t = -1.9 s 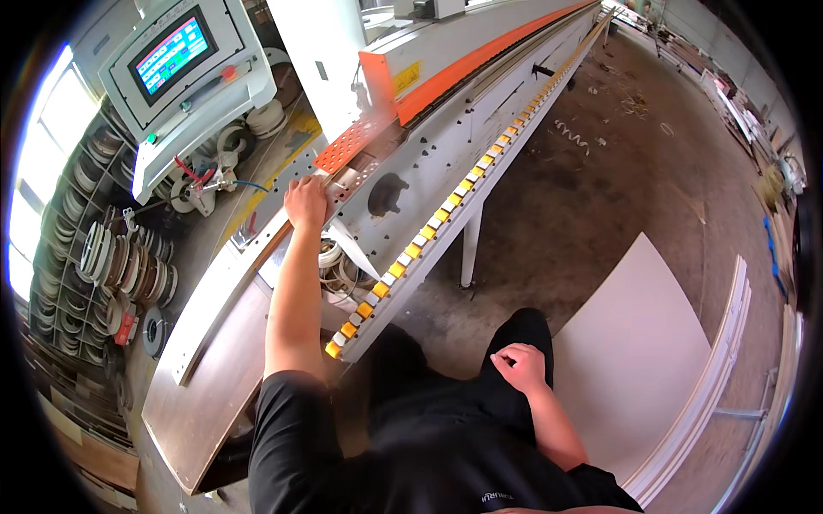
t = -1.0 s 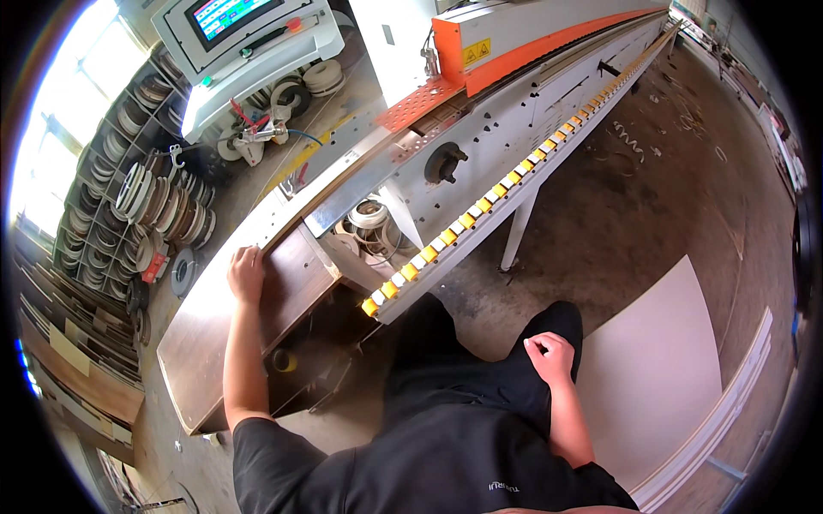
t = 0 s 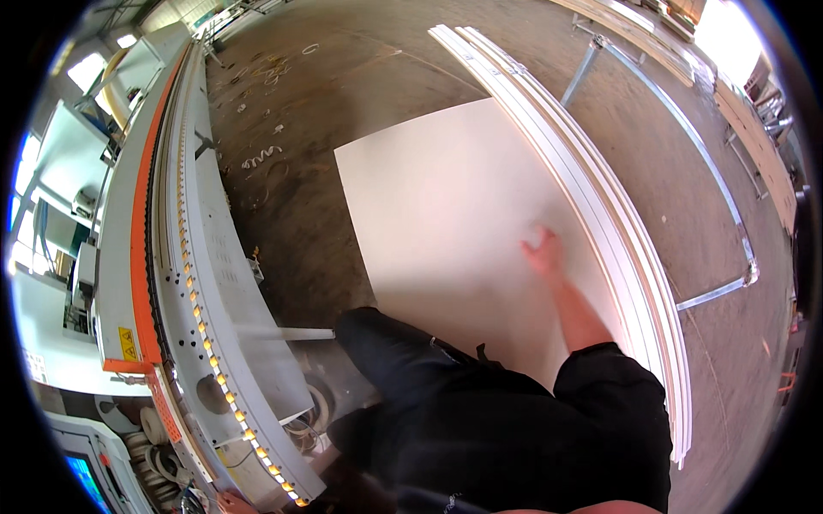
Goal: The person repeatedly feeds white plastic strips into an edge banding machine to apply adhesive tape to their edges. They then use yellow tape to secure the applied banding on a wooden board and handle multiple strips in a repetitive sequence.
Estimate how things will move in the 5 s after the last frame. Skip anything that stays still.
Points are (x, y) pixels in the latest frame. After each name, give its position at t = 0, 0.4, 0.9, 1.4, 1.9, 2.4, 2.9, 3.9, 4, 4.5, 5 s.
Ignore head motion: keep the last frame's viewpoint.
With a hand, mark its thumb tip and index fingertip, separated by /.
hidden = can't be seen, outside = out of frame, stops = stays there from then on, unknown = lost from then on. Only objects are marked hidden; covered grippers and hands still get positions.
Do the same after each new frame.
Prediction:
long white strip: hidden (591, 212) (592, 219) (583, 226) (556, 243) (527, 262) (528, 237) hidden hidden hidden (309, 489)
long white strip: hidden (583, 215) (585, 221) (577, 227) (548, 246) (511, 271) (444, 169) stops
long white strip: hidden hidden hidden hidden hidden (508, 274) (427, 187) stops
left hand: (231, 485)/(214, 483) (233, 482)/(220, 480) (229, 480)/(219, 478) (229, 483)/(224, 481) (235, 493)/(235, 492) (239, 498)/(240, 497) (244, 498)/(242, 496) (155, 491)/(139, 487) (127, 492)/(106, 486) unknown
right hand: (522, 243)/(541, 227) (589, 249)/(618, 235) (587, 251)/(613, 233) (576, 258)/(601, 240) (551, 291)/(578, 270) (540, 307)/(556, 302) (549, 290)/(563, 284) unknown

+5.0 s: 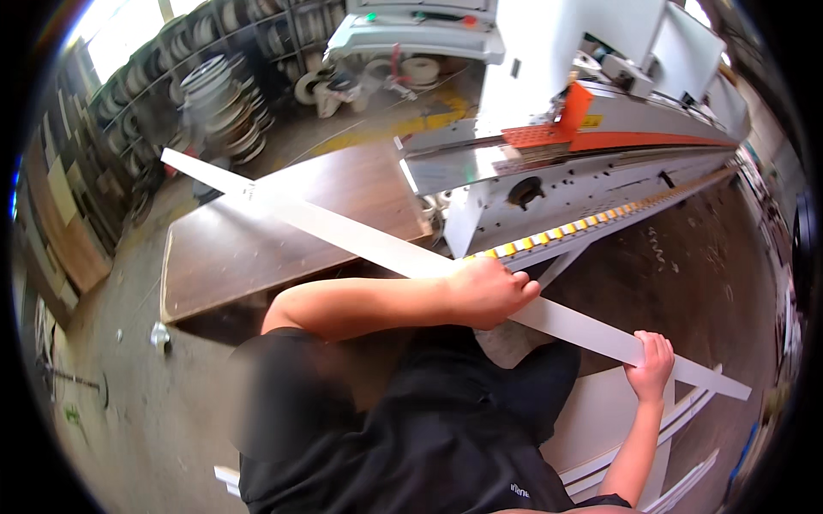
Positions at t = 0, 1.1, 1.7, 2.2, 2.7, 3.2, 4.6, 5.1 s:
long white strip: (473, 285) (444, 310) (475, 312) (438, 238) (349, 177) (369, 165) (388, 160) (334, 171)
left hand: (501, 306)/(515, 290) (512, 356)/(541, 323) (375, 319)/(400, 288) (395, 255)/(409, 238) (318, 203)/(317, 191) (445, 159)/(440, 153) (464, 158)/(459, 149) (332, 189)/(330, 186)
right hand: (634, 349)/(641, 336) (592, 356)/(596, 341) (590, 331)/(592, 315) (504, 298)/(530, 257) (537, 352)/(555, 336) (537, 357)/(550, 345) (548, 349)/(556, 345) (545, 352)/(553, 346)

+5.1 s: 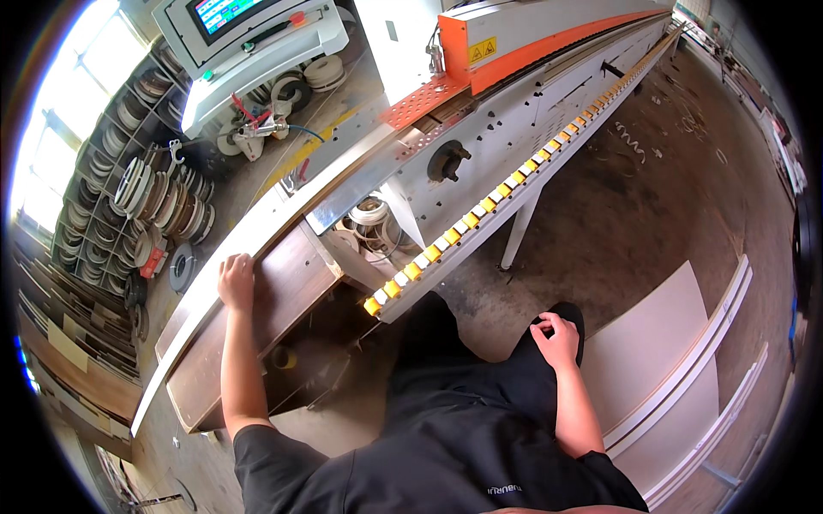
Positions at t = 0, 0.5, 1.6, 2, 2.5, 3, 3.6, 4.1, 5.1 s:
long white strip: (244, 244) (253, 235) (255, 237) (267, 229) (287, 208) (311, 186) (302, 198) (319, 188) (357, 156)
left hand: (251, 262)/(248, 259) (291, 215)/(288, 217) (244, 267)/(240, 262) (258, 251)/(253, 250) (301, 207)/(297, 209) (337, 182)/(335, 176) (215, 304)/(212, 298) (226, 285)/(224, 286) (304, 202)/(302, 205)
right hand: (534, 328)/(542, 319) (531, 326)/(539, 318) (532, 326)/(540, 317) (531, 326)/(538, 318) (534, 323)/(541, 316) (540, 323)/(547, 316) (537, 326)/(544, 318) (532, 325)/(539, 317) (562, 333)/(570, 327)

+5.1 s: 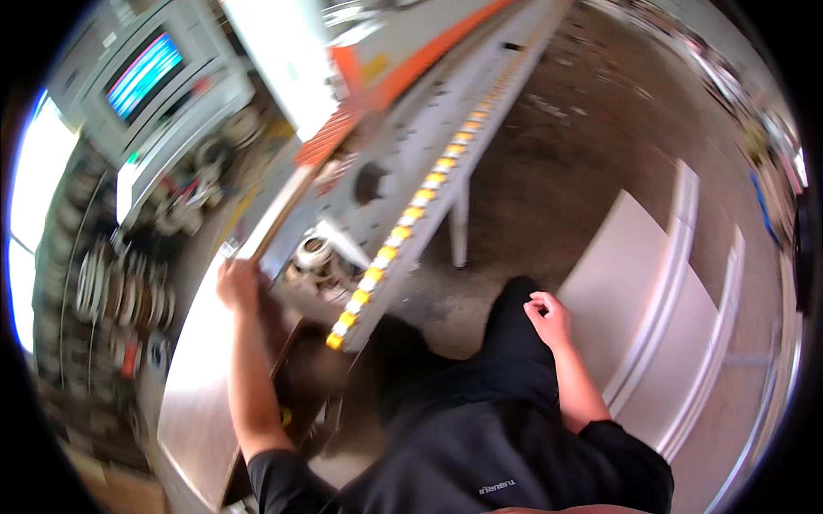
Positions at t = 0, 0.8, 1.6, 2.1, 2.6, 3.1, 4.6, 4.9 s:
long white strip: (283, 206) (291, 183) hidden hidden hidden hidden hidden hidden
long white strip: (649, 352) (637, 390) (703, 363) (771, 235) (760, 134) outside (303, 444) (247, 330)
left hand: (247, 264)/(247, 266) (277, 215)/(272, 215) (302, 211)/(297, 218) (365, 202)/(366, 199) unknown
right hand: (529, 306)/(534, 298) (586, 399)/(607, 400) (678, 373)/(700, 367) (766, 247)/(794, 217) unknown

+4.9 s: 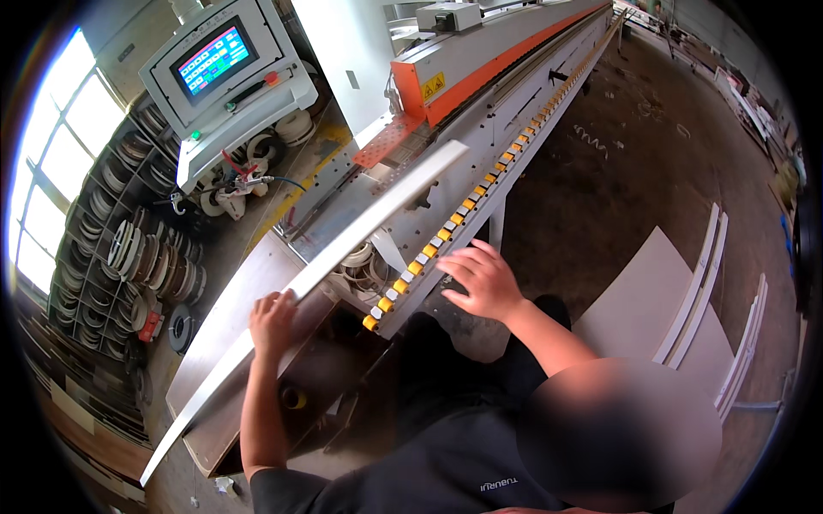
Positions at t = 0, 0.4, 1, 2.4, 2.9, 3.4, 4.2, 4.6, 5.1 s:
long white strip: (298, 288) (257, 282) (272, 263) (264, 264) (241, 294) (256, 273) (267, 265) (255, 283) (266, 262)
left hand: (293, 310)/(290, 293) (292, 267)/(288, 259) (329, 213)/(323, 215) (305, 237)/(301, 230) (262, 289)/(259, 287) (298, 244)/(295, 246) (280, 269)/(278, 266) (252, 302)/(250, 301) (287, 256)/(284, 258)
right hand: (450, 292)/(444, 265) (521, 335)/(527, 315) (525, 326)/(531, 310) (530, 318)/(537, 307) (526, 318)/(532, 308) (525, 318)/(530, 308) (531, 319)/(537, 309) (530, 318)/(534, 308) (516, 316)/(521, 307)

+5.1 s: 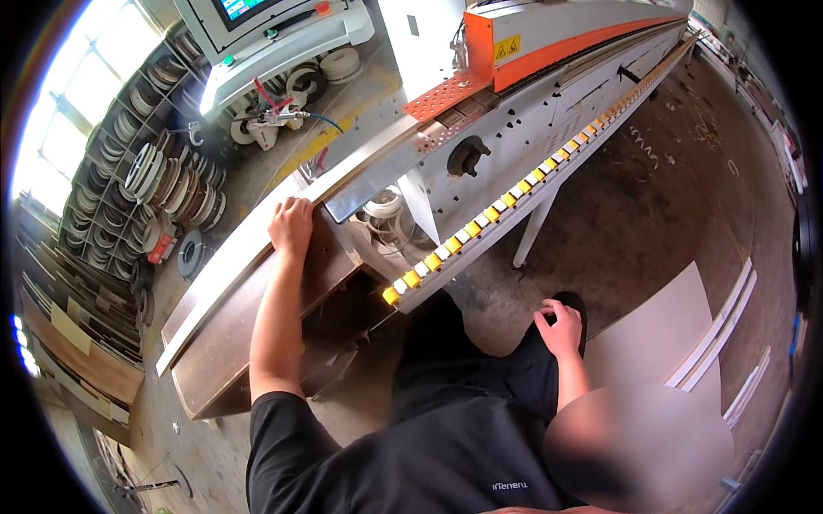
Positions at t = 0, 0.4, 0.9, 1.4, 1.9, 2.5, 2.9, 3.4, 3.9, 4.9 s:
long white strip: (285, 206) (317, 191) (315, 192) (323, 187) (347, 168) (349, 168) (368, 150) (387, 134) (403, 120) hidden
long white strip: (684, 368) (684, 368) (684, 368) (684, 368) (684, 368) (684, 368) (684, 368) (644, 420) (639, 429) hidden
left hand: (310, 202)/(307, 204) (350, 174)/(347, 174) (287, 223)/(286, 221) (296, 215)/(294, 216) (329, 189)/(328, 184) (276, 234)/(275, 234) (310, 201)/(309, 201) (352, 163)/(349, 160) (365, 165)/(364, 159) (420, 180)/(428, 166)
right hand: (539, 315)/(546, 306) (548, 321)/(555, 312) (551, 320)/(558, 313) (547, 320)/(554, 311) (547, 319)/(554, 311) (547, 321)/(554, 313) (551, 320)/(558, 310) (609, 420)/(624, 427) (594, 424)/(604, 433) unknown

